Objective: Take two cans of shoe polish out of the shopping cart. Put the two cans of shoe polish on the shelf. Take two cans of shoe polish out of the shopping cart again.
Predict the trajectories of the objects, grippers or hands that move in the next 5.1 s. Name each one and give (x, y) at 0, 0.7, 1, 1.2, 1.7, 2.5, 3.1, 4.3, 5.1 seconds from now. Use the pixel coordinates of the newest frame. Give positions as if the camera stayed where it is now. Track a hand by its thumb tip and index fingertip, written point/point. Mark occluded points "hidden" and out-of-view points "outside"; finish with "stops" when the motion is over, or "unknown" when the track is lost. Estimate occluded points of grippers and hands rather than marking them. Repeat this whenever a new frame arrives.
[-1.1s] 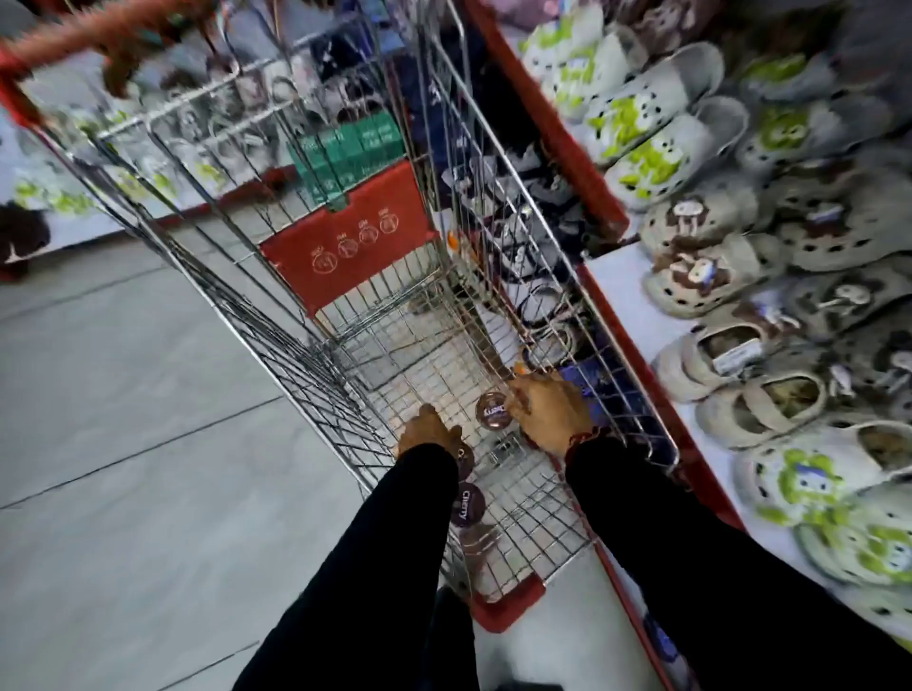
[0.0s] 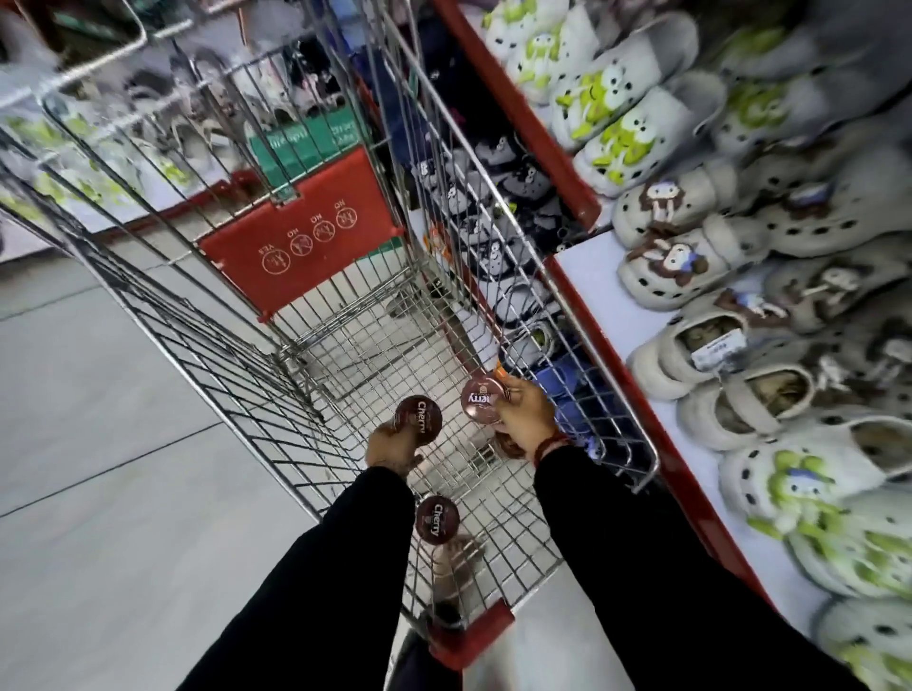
round maroon Cherry shoe polish tin: (418, 419) (795, 451) hidden hidden hidden hidden hidden hidden hidden
round maroon Cherry shoe polish tin: (483, 400) outside hidden hidden hidden hidden hidden hidden hidden
round maroon Cherry shoe polish tin: (436, 519) hidden hidden hidden hidden hidden hidden hidden (440, 460)
left hand: (416, 420)/(414, 426) (729, 454)/(750, 479) unknown
right hand: (496, 402)/(501, 386) outside unknown

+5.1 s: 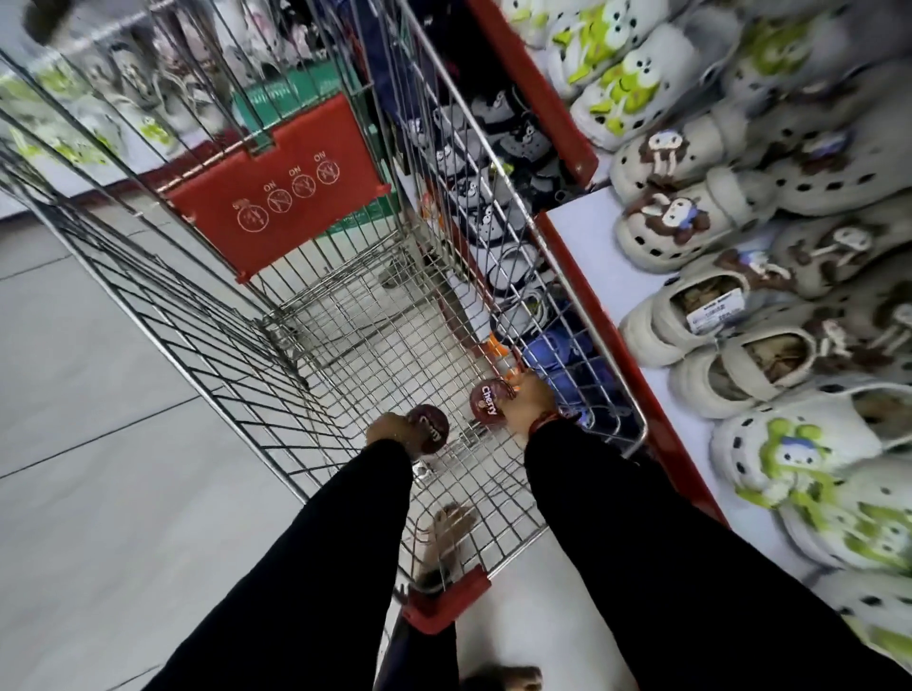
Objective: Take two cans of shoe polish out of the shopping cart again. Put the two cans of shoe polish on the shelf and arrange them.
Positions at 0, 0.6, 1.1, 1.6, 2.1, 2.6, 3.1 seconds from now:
round maroon Cherry shoe polish tin: (426, 427) (518, 386) hidden hidden hidden hidden hidden
round maroon Cherry shoe polish tin: (492, 402) (668, 393) hidden hidden hidden hidden hidden
left hand: (426, 420)/(413, 438) (509, 410)/(492, 401) unknown
right hand: (507, 395)/(518, 386) (697, 429)/(707, 394) unknown

